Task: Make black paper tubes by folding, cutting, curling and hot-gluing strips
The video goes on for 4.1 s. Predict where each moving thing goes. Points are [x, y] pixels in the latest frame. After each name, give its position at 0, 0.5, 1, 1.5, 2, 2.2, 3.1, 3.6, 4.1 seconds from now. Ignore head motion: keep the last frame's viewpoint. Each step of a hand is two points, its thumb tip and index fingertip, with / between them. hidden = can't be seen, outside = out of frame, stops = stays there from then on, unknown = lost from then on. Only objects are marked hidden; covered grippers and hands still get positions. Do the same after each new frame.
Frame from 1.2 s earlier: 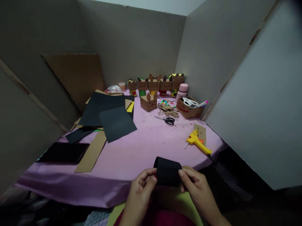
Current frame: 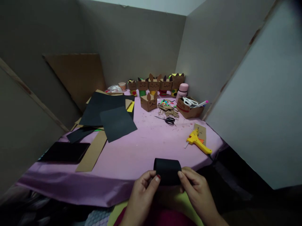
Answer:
black paper tube: [168, 172] [167, 172] [167, 174] [165, 174] [163, 173] [162, 172] [172, 156] [164, 151] [165, 151]
left hand: [160, 175]/[163, 177] [165, 181]/[164, 179] [157, 172]/[162, 180] [166, 181]/[165, 173] [165, 180]/[162, 171] [163, 179]/[158, 168] [153, 173]/[154, 165] [145, 170]/[145, 168] [161, 163]/[159, 146]
right hand: [179, 173]/[182, 189] [178, 174]/[181, 191] [177, 173]/[179, 188] [174, 173]/[177, 188] [173, 175]/[171, 187] [171, 178]/[171, 187] [181, 160]/[180, 166] [179, 148]/[174, 147] [176, 148]/[171, 142]

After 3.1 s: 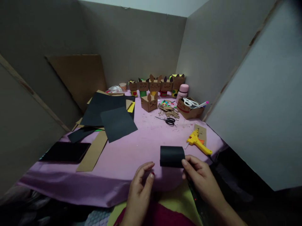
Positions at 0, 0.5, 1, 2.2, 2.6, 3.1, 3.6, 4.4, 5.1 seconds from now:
black paper tube: [172, 156] [164, 151] [165, 151] [160, 148] [162, 153] [158, 153] stops
left hand: [153, 173]/[154, 165] [145, 170]/[145, 168] [161, 163]/[159, 146] [156, 155]/[162, 154] [154, 160]/[159, 161] [159, 181]/[171, 183] [163, 195]/[179, 197] [154, 173]/[156, 161] [144, 148]/[142, 136]
right hand: [181, 160]/[179, 167] [179, 148]/[174, 147] [176, 148]/[171, 142] [175, 185]/[181, 198] [178, 161]/[173, 157] [178, 160]/[171, 159] [175, 169]/[179, 175] [180, 157]/[176, 161] [176, 155]/[171, 144]

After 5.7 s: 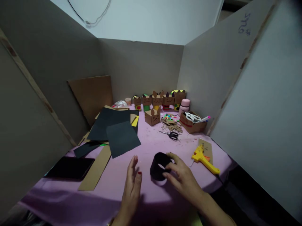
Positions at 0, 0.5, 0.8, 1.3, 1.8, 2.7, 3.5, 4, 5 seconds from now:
black paper tube: [160, 166] [147, 129] stops
black paper sheet: [123, 139] [123, 139] [123, 139] [122, 142] [153, 174] [159, 180] [158, 172] [158, 170] [160, 182]
left hand: [139, 171]/[135, 157] [132, 172]/[130, 160] [115, 145]/[105, 140] [112, 142]/[110, 137] [136, 169]/[140, 167] [146, 205]/[158, 202] [138, 179]/[138, 185] [138, 169]/[137, 175] [137, 179]/[134, 188]
right hand: [166, 173]/[163, 172] [148, 130]/[147, 127] [152, 143]/[150, 138] [156, 154]/[154, 151] [175, 158]/[173, 160] [197, 203]/[174, 184] [182, 169]/[180, 175] [180, 165]/[179, 165] [183, 175]/[181, 172]

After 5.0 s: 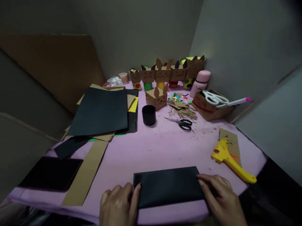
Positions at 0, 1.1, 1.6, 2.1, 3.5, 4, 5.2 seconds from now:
right hand: [201, 184]/[197, 178] [202, 177]/[196, 175] [201, 176]/[196, 173] [200, 180]/[196, 176] [201, 180]/[195, 176] [201, 179]/[195, 176] [186, 185]/[190, 170]

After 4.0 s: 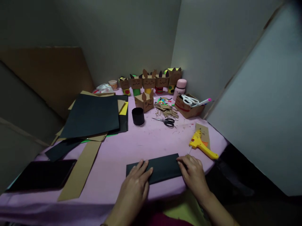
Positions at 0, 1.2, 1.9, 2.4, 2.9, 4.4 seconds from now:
left hand: [143, 180]/[153, 169] [159, 176]/[153, 163] [158, 176]/[153, 163] [138, 182]/[139, 169] [129, 190]/[130, 169] [139, 187]/[141, 183]
right hand: [181, 162]/[177, 161] [169, 168]/[172, 157] [190, 166]/[189, 155] [181, 172]/[180, 159] [180, 173]/[174, 160] [169, 183]/[166, 167]

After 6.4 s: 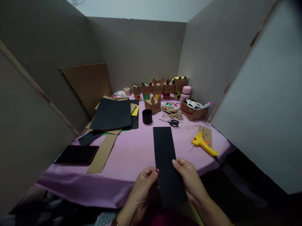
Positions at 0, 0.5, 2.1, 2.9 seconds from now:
black paper sheet: [168, 164] [172, 156] [141, 137] [163, 160]
left hand: [161, 170]/[158, 176] [169, 193]/[165, 184] [145, 170]/[149, 167] [158, 182]/[163, 179]
right hand: [172, 160]/[171, 165] [179, 156]/[178, 160] [181, 165]/[177, 164] [176, 175]/[167, 174]

